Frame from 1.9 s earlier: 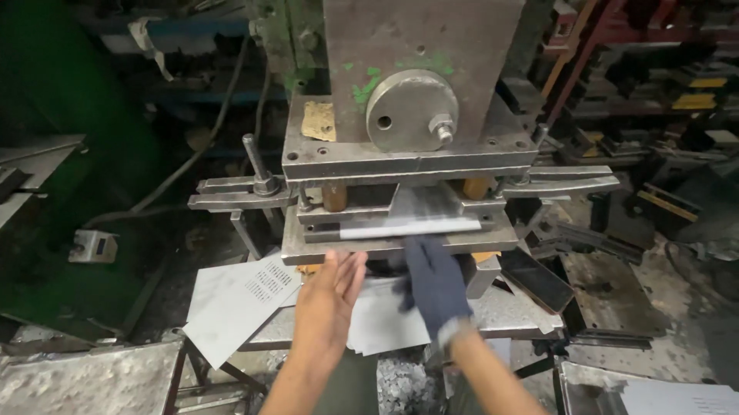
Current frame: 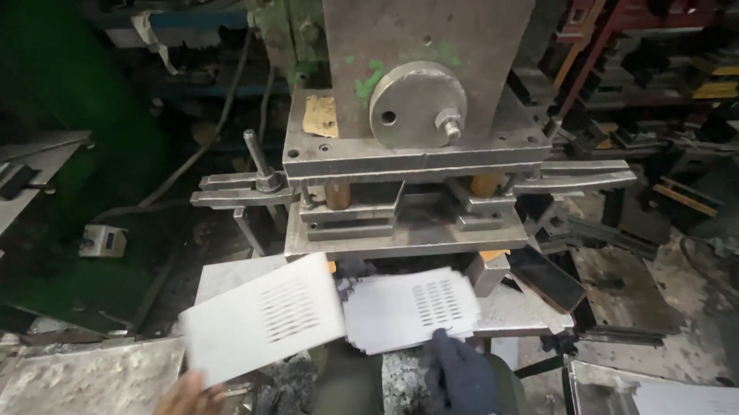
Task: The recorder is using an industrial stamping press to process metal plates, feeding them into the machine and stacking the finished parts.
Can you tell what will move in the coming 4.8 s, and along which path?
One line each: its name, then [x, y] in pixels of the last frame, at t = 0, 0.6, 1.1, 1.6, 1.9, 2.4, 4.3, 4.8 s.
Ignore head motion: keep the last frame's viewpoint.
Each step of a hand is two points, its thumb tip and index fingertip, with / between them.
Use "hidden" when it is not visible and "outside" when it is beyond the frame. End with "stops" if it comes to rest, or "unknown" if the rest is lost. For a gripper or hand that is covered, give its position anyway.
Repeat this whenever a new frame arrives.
slotted metal plate: [263, 319] hidden hidden hidden hidden [410, 307] [392, 311] [392, 311]
slotted metal plate: [231, 276] [231, 276] [231, 276] [249, 285] [239, 307] [261, 309] [367, 241] [405, 203]
left hand: [214, 362]/[226, 361] [324, 273]/[342, 271] [193, 328]/[190, 329] [190, 317]/[197, 318] [184, 348]/[188, 351] [185, 354]/[199, 342] unknown
right hand: [437, 336]/[425, 357] [422, 205]/[415, 218] [419, 212]/[410, 215] [419, 209]/[413, 206] [423, 198]/[417, 197] [446, 335]/[432, 354] [401, 232]/[400, 262] [409, 216]/[397, 229]

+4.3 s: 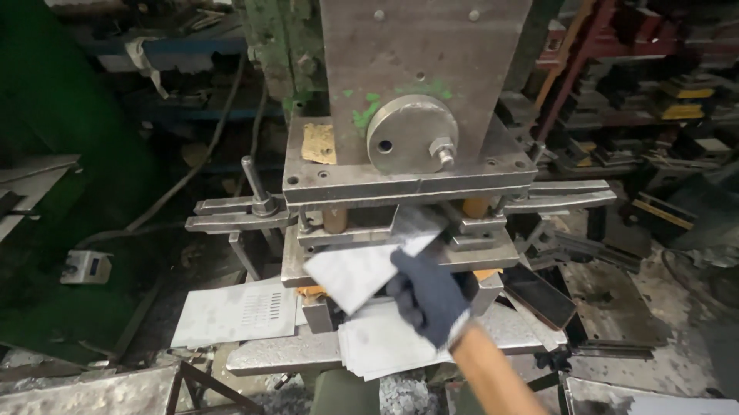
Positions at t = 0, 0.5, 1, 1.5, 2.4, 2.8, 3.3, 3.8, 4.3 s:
slotted metal plate: [369, 263] [405, 224] hidden hidden [406, 236] [407, 326] stops
slotted metal plate: [234, 314] [234, 314] [234, 314] [237, 310] [213, 351] [365, 310] hidden hidden hidden
right hand: [400, 253]/[399, 282] [408, 236]/[395, 249] [421, 235]/[425, 249] [416, 236]/[421, 241] [408, 256]/[415, 261] [431, 349]/[420, 368] [415, 230]/[422, 235] stops

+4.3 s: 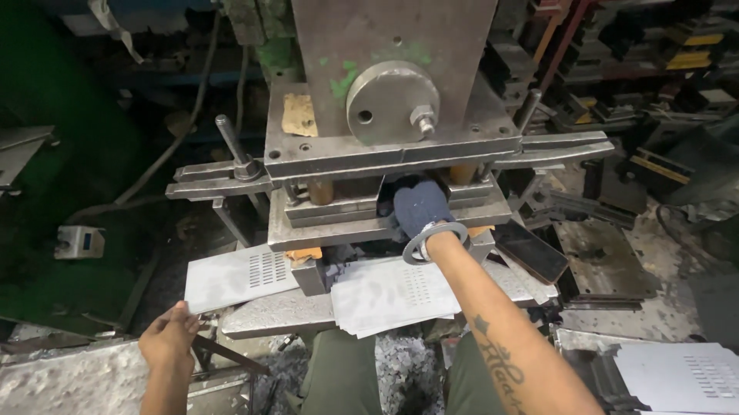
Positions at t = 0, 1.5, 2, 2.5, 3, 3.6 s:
slotted metal plate: [240, 277] [214, 306] [206, 321] [363, 250] [370, 239] hidden
left hand: [181, 303]/[184, 308] [170, 348]/[180, 353] [146, 374]/[162, 374] [284, 279]/[305, 278] [303, 251]/[318, 257] [314, 308]/[333, 306]
right hand: [405, 199]/[408, 202] [418, 353]/[407, 372] [418, 363]/[406, 377] [375, 318]/[366, 315] [398, 271]/[383, 285] [409, 195]/[414, 205]

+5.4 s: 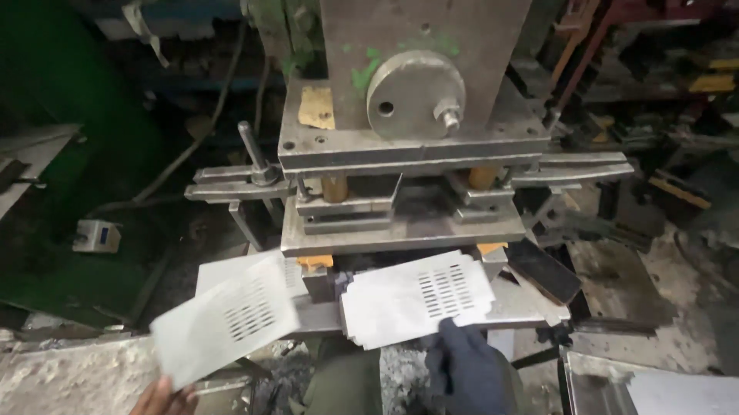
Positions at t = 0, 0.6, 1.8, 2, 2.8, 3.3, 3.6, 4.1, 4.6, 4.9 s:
slotted metal plate: [418, 299] [404, 305] [404, 305] [404, 305] hidden hidden hidden hidden hidden hidden
slotted metal plate: [225, 322] [426, 192] hidden hidden [405, 311] stops
slotted metal plate: [225, 274] [225, 274] [223, 298] [211, 314] [444, 220] [419, 230] [435, 203] hidden hidden hidden
left hand: [166, 394]/[180, 385] [319, 246]/[337, 244] [158, 336]/[173, 338] [143, 362]/[156, 359] [339, 237]/[357, 235] [265, 338]/[277, 338] [249, 355]/[262, 353] [256, 360]/[267, 361] [186, 315]/[189, 320] [189, 311]/[193, 319]
right hand: [445, 320]/[433, 342] [410, 202]/[404, 216] [422, 197]/[420, 197] [420, 192]/[418, 199] [421, 234]/[403, 252] [441, 236]/[417, 254] [439, 216]/[420, 221] [425, 211]/[420, 226] [424, 215]/[429, 220] [420, 216]/[420, 229]

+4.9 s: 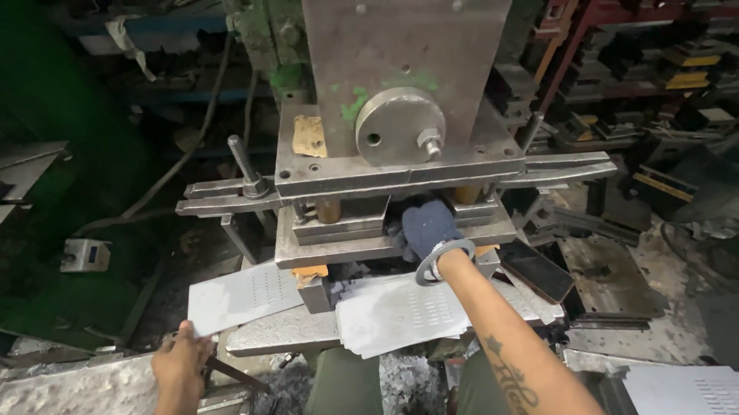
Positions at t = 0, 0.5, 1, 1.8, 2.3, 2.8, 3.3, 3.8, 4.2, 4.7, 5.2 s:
slotted metal plate: hidden [389, 239] [413, 318] [413, 318] [413, 318] [413, 318] hidden hidden hidden hidden hidden
slotted metal plate: [244, 297] [209, 327] [335, 287] hidden hidden [386, 222] [394, 321] stops
slotted metal plate: hidden [231, 310] [231, 310] [231, 310] [245, 308] [218, 323] [232, 324] [308, 296] [372, 226] [389, 218] [376, 223]
left hand: [185, 325]/[189, 333] [141, 359]/[156, 364] [252, 315]/[270, 313] [233, 360]/[247, 353] [190, 340]/[196, 347] [160, 363]/[171, 365] [163, 374]/[176, 375] [219, 337]/[236, 327] [350, 247]/[361, 250] [338, 251]/[352, 246] [349, 339]/[360, 335]
right hand: [411, 223]/[412, 235] [422, 241]/[411, 261] [410, 332]/[398, 346] [415, 215]/[420, 223] [416, 219]/[420, 225] [415, 219]/[410, 231] [430, 340]/[419, 364] [397, 352]/[391, 348] [412, 232]/[402, 235] [410, 243]/[398, 246] [409, 204]/[404, 212]

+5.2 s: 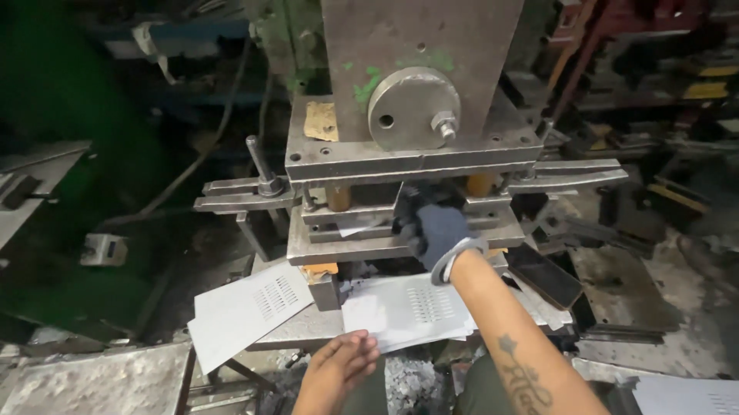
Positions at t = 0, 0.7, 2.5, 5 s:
slotted metal plate: [381, 222] [417, 199] [418, 289] hidden
slotted metal plate: [251, 314] [251, 314] [226, 348] [419, 292]
slotted metal plate: hidden hidden [236, 292] [276, 316]
left hand: [352, 340]/[362, 337] [268, 377]/[279, 374] [163, 399]/[178, 394] [187, 393]/[206, 384]
right hand: [414, 206]/[409, 213] [414, 213]/[404, 218] [441, 321]/[429, 337] [445, 321]/[424, 339]

